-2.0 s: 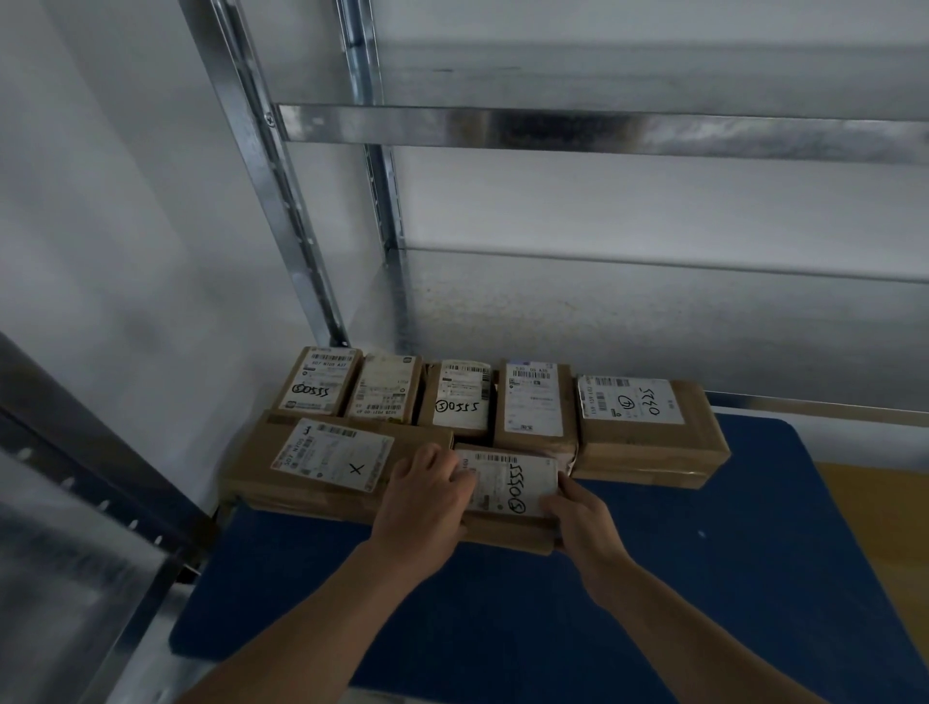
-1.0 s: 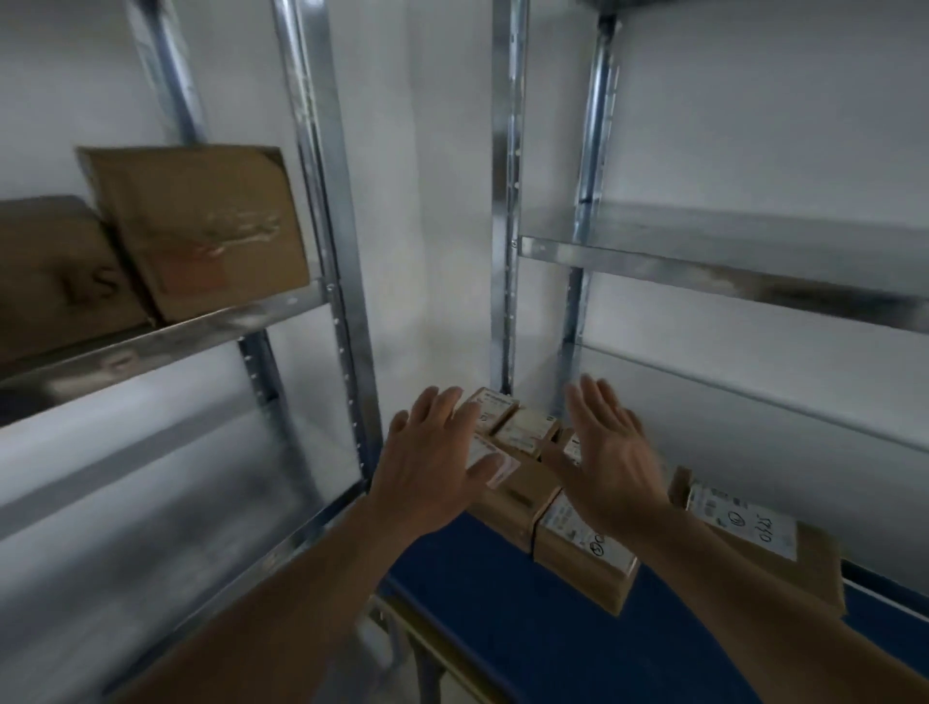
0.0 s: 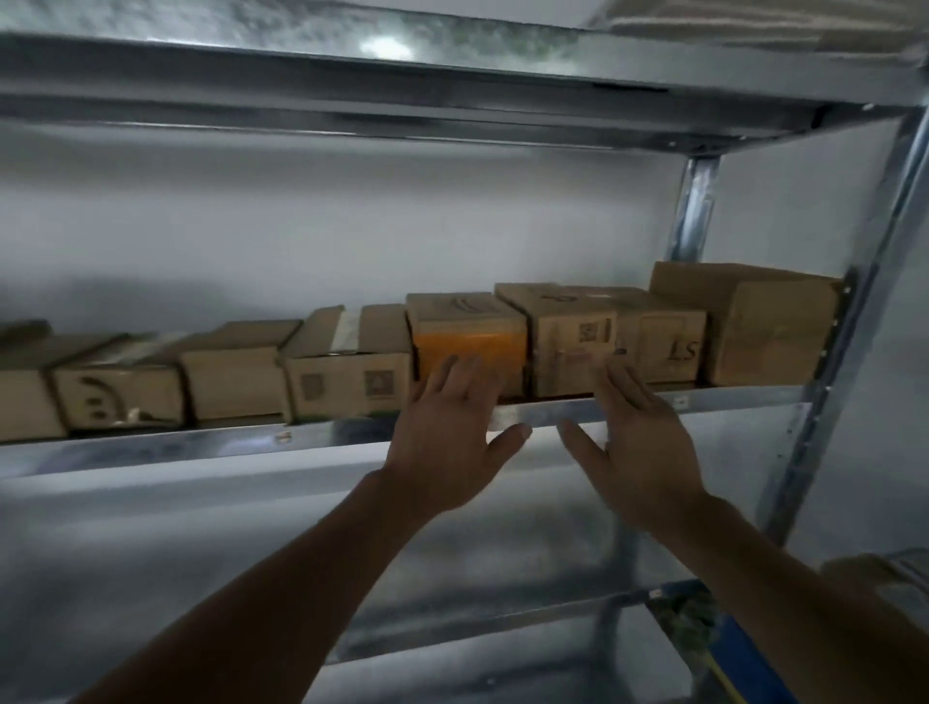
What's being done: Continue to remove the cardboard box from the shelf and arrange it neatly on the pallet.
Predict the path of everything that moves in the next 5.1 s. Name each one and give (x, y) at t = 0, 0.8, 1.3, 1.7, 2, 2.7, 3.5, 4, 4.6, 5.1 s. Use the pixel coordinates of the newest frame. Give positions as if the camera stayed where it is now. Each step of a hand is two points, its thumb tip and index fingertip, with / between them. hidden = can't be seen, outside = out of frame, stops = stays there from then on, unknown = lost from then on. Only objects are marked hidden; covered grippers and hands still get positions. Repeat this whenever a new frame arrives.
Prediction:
small cardboard box with torn label: hidden outside outside outside outside outside outside (397, 378) (902, 572) outside
left hand: (530, 421)/(507, 368) (65, 378)/(55, 337) outside outside outside outside outside (348, 473)/(343, 322) (869, 625)/(818, 462) outside
right hand: (556, 410)/(577, 366) (143, 347)/(210, 306) outside outside outside outside outside/(18, 286) (502, 338)/(467, 395) outside outside

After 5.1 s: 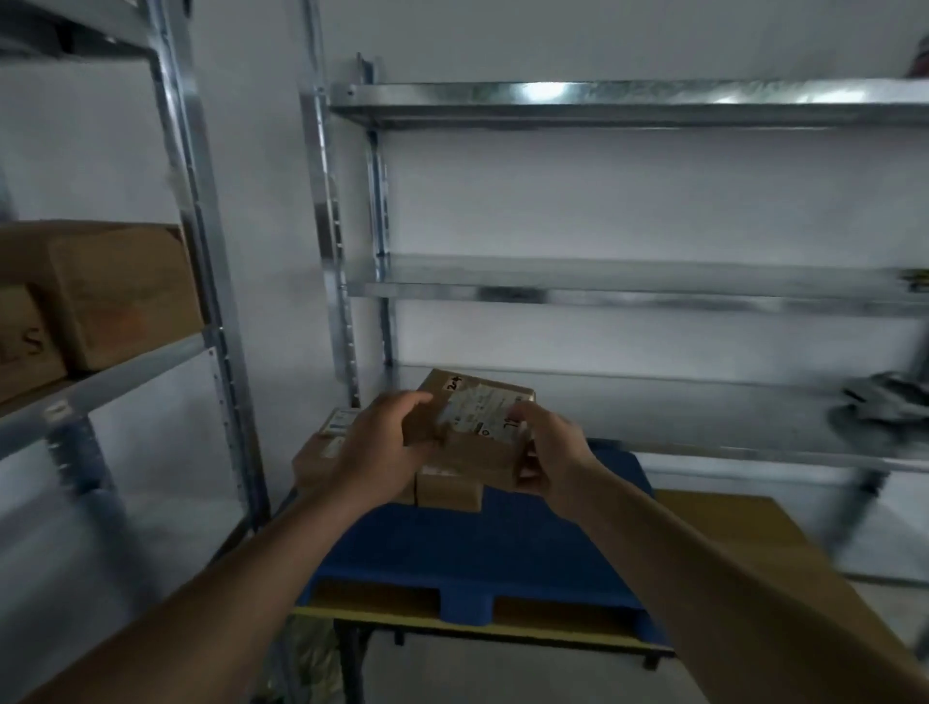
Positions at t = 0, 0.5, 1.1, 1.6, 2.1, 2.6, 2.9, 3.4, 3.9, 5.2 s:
small cardboard box with torn label: (470, 427) (543, 428) (623, 388) (624, 415) (611, 440) (611, 440) (612, 438) (607, 430) hidden hidden
left hand: (438, 441)/(429, 390) (507, 437)/(506, 400) (597, 403)/(593, 376) (601, 431)/(600, 409) (591, 452)/(589, 436) (597, 452)/(593, 438) (601, 449)/(592, 433) (578, 420)/(564, 392) (509, 387)/(478, 348) unknown
right hand: (507, 413)/(500, 433) (573, 410)/(570, 423) (641, 380)/(638, 386) (644, 415)/(640, 419) (632, 447)/(623, 451) (634, 448)/(625, 451) (637, 443)/(628, 449) (602, 393)/(610, 386) (528, 368)/(523, 341) unknown

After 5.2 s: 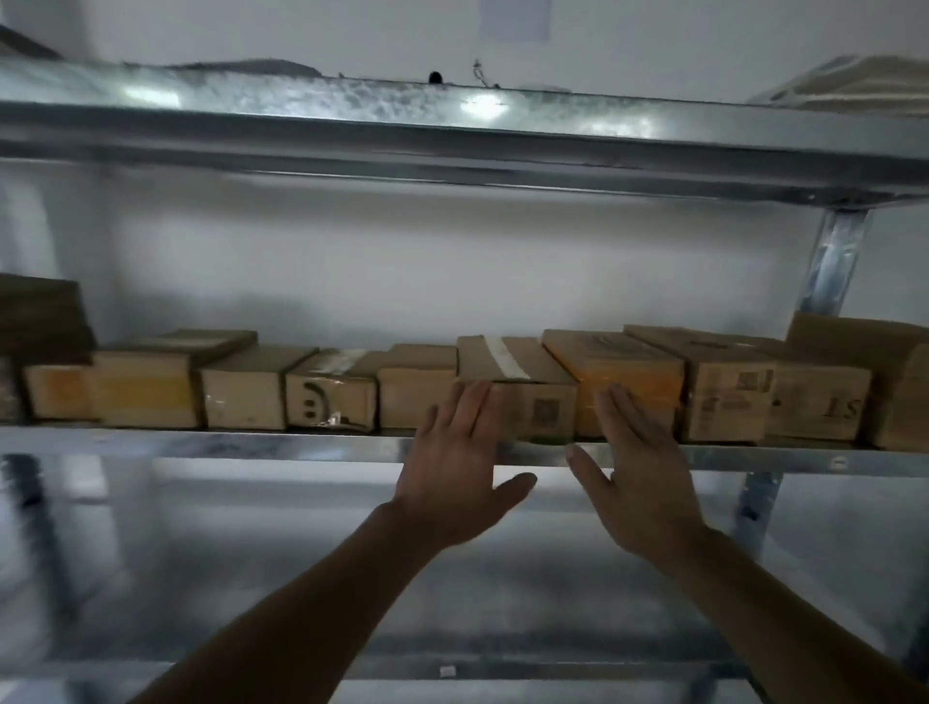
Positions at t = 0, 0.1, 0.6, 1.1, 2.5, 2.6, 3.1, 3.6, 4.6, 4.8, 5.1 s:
cardboard box with label marked 5082: (36, 312) (36, 312) (36, 312) (36, 312) outside outside (38, 276) (251, 295) outside outside outside
left hand: (537, 472)/(500, 385) (482, 462)/(447, 387) (250, 434)/(192, 359) (28, 411)/outside outside outside outside (201, 274)/(228, 273) outside outside outside
right hand: (567, 441)/(595, 394) (514, 430)/(544, 382) (286, 383)/(315, 326) (114, 366)/(146, 306) (17, 266)/(7, 288) (35, 267)/(18, 287) (78, 265)/(46, 277) (277, 292)/(244, 289) outside outside outside

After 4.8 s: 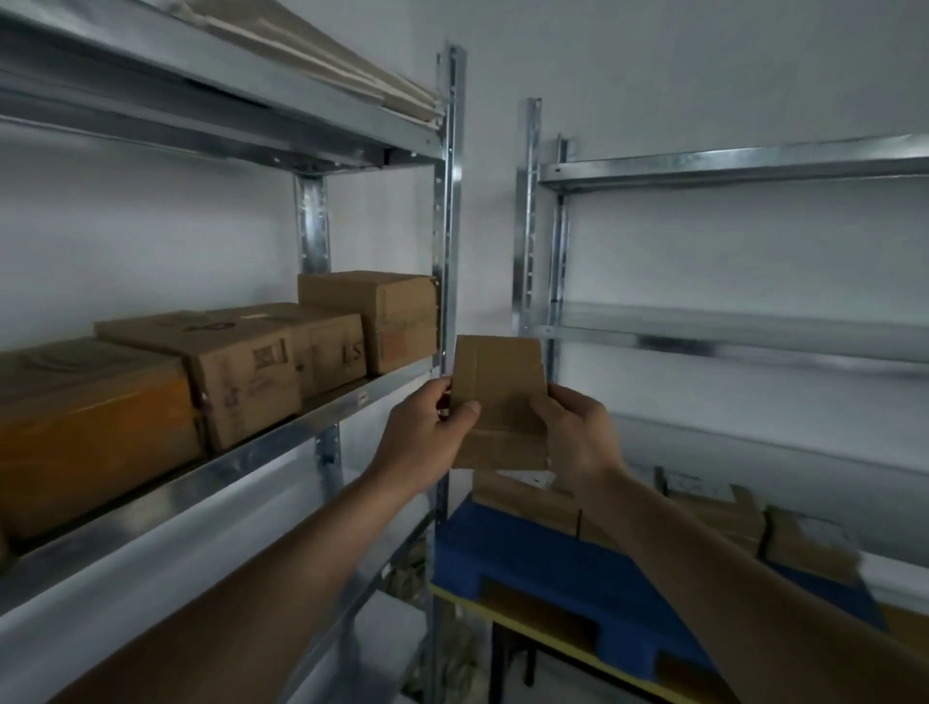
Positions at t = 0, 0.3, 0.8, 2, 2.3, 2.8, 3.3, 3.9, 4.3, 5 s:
cardboard box with label marked 5082: (499, 402) (531, 408) (604, 418) (746, 460) (727, 465) (706, 513) (704, 525) (703, 531) (704, 525) (702, 505)
left hand: (476, 397)/(477, 382) (512, 407)/(513, 394) (585, 423)/(587, 410) (722, 483)/(700, 449) (703, 481)/(698, 456) (689, 526)/(678, 497) (683, 541)/(673, 512) (683, 546)/(671, 517) (686, 541)/(672, 511) (653, 479)/(632, 443)
right hand: (533, 396)/(513, 398) (568, 412)/(551, 417) (639, 456)/(618, 411) (767, 453)/(769, 457) (764, 456)/(757, 462) (737, 511)/(724, 513) (728, 525)/(719, 527) (730, 542)/(719, 536) (732, 535)/(723, 531) (679, 465)/(690, 435)

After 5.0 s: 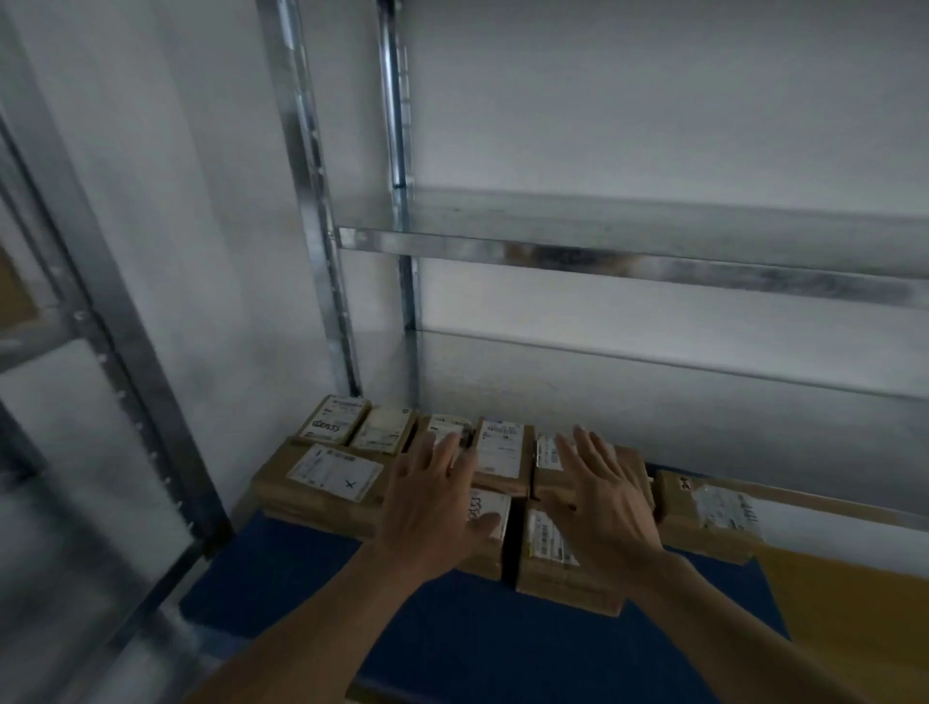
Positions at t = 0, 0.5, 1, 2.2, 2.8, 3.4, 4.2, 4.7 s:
left hand: (499, 507)/(473, 440) (388, 555)/(311, 455) unknown
right hand: (540, 481)/(560, 421) (441, 517)/(455, 412) outside unknown

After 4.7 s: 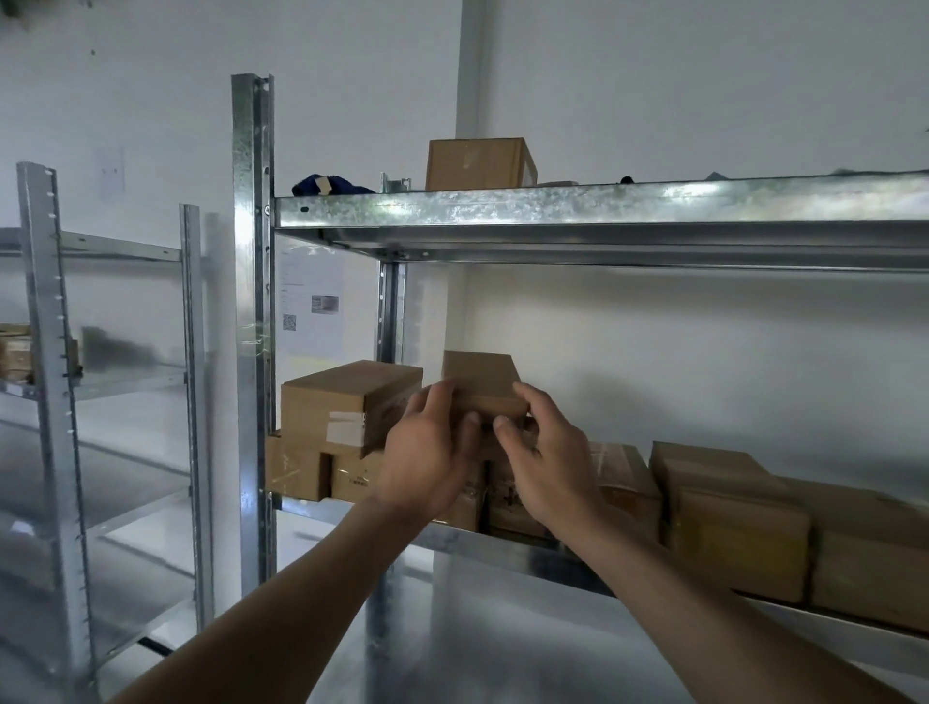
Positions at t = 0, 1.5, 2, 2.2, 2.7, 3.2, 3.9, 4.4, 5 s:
cardboard box with blue-printed tape: (480, 399) outside hidden hidden hidden hidden hidden hidden hidden
left hand: (472, 411)/(459, 378) outside unknown

